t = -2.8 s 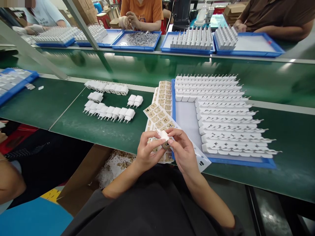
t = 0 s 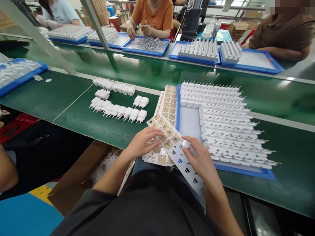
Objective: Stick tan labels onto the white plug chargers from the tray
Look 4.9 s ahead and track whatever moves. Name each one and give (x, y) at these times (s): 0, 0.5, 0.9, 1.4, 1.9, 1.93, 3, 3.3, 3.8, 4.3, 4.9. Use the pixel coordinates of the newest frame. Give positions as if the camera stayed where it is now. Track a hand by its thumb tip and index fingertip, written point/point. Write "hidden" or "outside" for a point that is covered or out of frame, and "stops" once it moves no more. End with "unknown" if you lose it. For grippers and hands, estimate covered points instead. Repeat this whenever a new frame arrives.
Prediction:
white plug charger: hidden hidden hidden hidden (217, 148) (217, 150) (177, 146) (175, 149) (175, 149) (175, 149) (176, 145)
long label sheet: (179, 154) (185, 160) (184, 158) (195, 153) (191, 142) stops
tan label: hidden hidden (179, 148) (211, 178) (218, 176) (216, 177) (179, 158) (181, 150) (180, 150) (178, 149) (177, 151)
left hand: (161, 142)/(164, 138) (176, 148)/(179, 141) (175, 148)/(179, 141) (188, 146)/(191, 139) (217, 160)/(219, 152) (218, 159)/(218, 149) (176, 153)/(178, 139) (178, 156)/(178, 142) (178, 156)/(178, 142) (179, 155)/(178, 143) (179, 155)/(175, 147)
right hand: (186, 147)/(182, 138) (185, 151)/(183, 145) (183, 147)/(181, 148) (213, 179)/(212, 180) (221, 178)/(219, 179) (219, 177)/(217, 178) (184, 156)/(185, 155) (187, 148)/(188, 146) (186, 147)/(187, 146) (183, 148)/(185, 146) (183, 147)/(183, 144)

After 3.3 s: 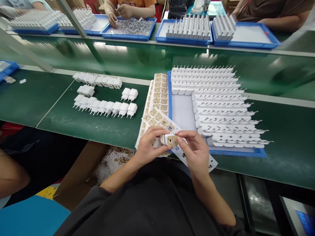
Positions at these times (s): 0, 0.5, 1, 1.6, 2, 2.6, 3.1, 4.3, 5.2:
white plug charger: (167, 140) (167, 140) (167, 140) (167, 136) (165, 136) (158, 133) (101, 129) (128, 104) (111, 106)
tan label: (172, 141) (171, 140) (169, 140) (168, 142) (167, 143) (160, 144) (111, 159) hidden hidden
row of white plug chargers: (102, 106) (102, 106) (102, 106) (102, 106) (102, 106) (102, 106) (102, 106) (102, 106) (76, 102)
left hand: (171, 147)/(169, 133) (171, 147)/(169, 133) (171, 146)/(169, 133) (171, 145)/(166, 138) (170, 145)/(166, 141) (160, 140)/(156, 129) (107, 130)/(99, 122) (140, 109)/(138, 106) (119, 104)/(118, 99)
right hand: (179, 138)/(180, 136) (178, 137)/(178, 136) (175, 138)/(176, 136) (174, 138)/(173, 134) (171, 139)/(172, 138) (166, 148)/(163, 150) (122, 164)/(110, 159) (133, 172)/(126, 170) (138, 171)/(130, 168)

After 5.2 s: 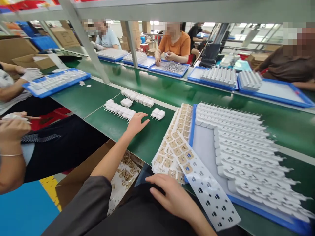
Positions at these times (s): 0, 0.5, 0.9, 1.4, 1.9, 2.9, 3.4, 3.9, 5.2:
white plug charger: (142, 120) (134, 118) stops
white plug charger: hidden hidden hidden hidden hidden (210, 160) (182, 166) (180, 164) (185, 165)
long label sheet: (199, 176) (191, 186) (186, 179) (192, 183) (200, 169) (204, 171) stops
tan label: hidden hidden hidden hidden (198, 177) hidden hidden (177, 188) (188, 167)
left hand: (148, 120)/(148, 116) (185, 150)/(191, 142) (180, 168)/(187, 155) (186, 170)/(195, 159) (189, 161)/(194, 151) (209, 170)/(203, 151) (181, 174)/(181, 158) (182, 174)/(178, 158) (182, 171)/(184, 157)
right hand: (154, 188)/(146, 181) (199, 163)/(196, 154) (184, 170)/(183, 162) (192, 172)/(188, 167) (203, 180)/(199, 180) (197, 188)/(196, 191) unknown

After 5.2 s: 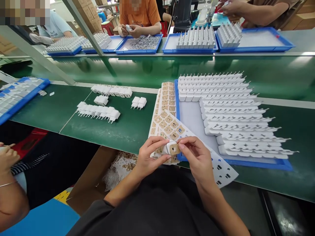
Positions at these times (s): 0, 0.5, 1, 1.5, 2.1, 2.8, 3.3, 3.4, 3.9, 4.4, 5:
white plug charger: (170, 148) (170, 149) (170, 149) (168, 149) (166, 144) (141, 127) (121, 114) (121, 116) stops
long label sheet: (194, 143) (194, 143) (194, 143) (194, 143) (194, 143) (194, 143) (194, 143) (194, 143) (194, 143) (186, 148) (183, 157)
tan label: (174, 149) (173, 149) (172, 149) (170, 150) (169, 151) (148, 172) (144, 173) (137, 178) hidden hidden hidden
left hand: (170, 155)/(169, 141) (170, 155)/(170, 141) (170, 155)/(170, 141) (169, 157)/(165, 146) (170, 154)/(168, 149) (141, 131)/(137, 122) (125, 113)/(121, 108) (124, 114)/(122, 110) (117, 128)/(118, 124) (171, 137)/(174, 131) (180, 143)/(180, 132)
right hand: (180, 143)/(180, 144) (179, 143)/(179, 144) (176, 143)/(177, 144) (178, 143)/(176, 140) (173, 147)/(171, 144) (151, 167)/(147, 170) (145, 168)/(142, 170) (137, 174)/(133, 176) (137, 177)/(126, 180) (191, 138)/(189, 129) (184, 139)/(182, 134)

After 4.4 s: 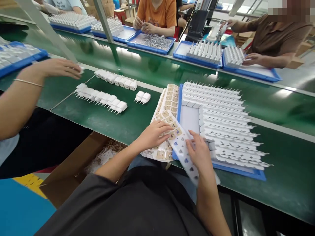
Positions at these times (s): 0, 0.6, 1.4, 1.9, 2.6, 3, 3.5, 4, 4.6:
white plug charger: hidden hidden hidden (210, 132) (175, 142) (176, 145) (173, 148) stops
long label sheet: (185, 147) (179, 155) (187, 149) (189, 140) stops
tan label: hidden hidden (186, 148) (195, 163) (171, 162) (175, 159) (177, 148) (175, 148) (174, 148)
left hand: (171, 135)/(175, 130) (177, 143)/(179, 133) (175, 132)/(179, 125) (206, 139)/(211, 133) (173, 148)/(174, 134) (173, 153)/(179, 137) (177, 156)/(176, 142) (177, 155)/(176, 142) (176, 153)/(177, 142)
right hand: (188, 140)/(187, 131) (181, 140)/(180, 135) (193, 150)/(192, 152) (198, 162)/(198, 164) (177, 160)/(178, 162) (181, 156)/(182, 157) (185, 147)/(186, 146) (183, 147)/(184, 146) (179, 146)/(182, 145)

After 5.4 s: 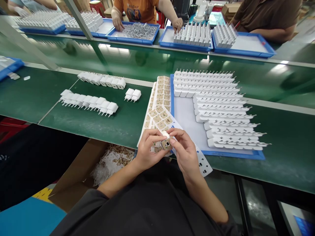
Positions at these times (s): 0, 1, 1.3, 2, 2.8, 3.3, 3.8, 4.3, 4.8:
white plug charger: (165, 140) (153, 128) (127, 111) (119, 112) stops
white plug charger: hidden hidden hidden hidden hidden hidden hidden (204, 112) (163, 140)
long label sheet: (177, 133) (177, 133) (177, 133) (177, 133) (179, 140) (186, 141) (184, 137) (190, 140) (190, 140)
tan label: (166, 144) (156, 166) (144, 164) hidden hidden hidden hidden hidden hidden
tan label: hidden hidden hidden hidden hidden (175, 133) (185, 148) (184, 149) (161, 163)
left hand: (171, 146)/(167, 138) (156, 132)/(151, 122) (131, 112)/(128, 106) (115, 113)/(114, 107) (172, 137)/(174, 126) (171, 136)/(173, 126) (175, 124)/(178, 117) (202, 122)/(207, 116) (163, 147)/(160, 133)
right hand: (171, 139)/(171, 136) (158, 159)/(155, 162) (146, 158)/(142, 160) (127, 170)/(117, 167) (178, 138)/(178, 131) (175, 132)/(173, 133) (193, 145)/(191, 147) (190, 150)/(189, 151) (167, 159)/(168, 159)

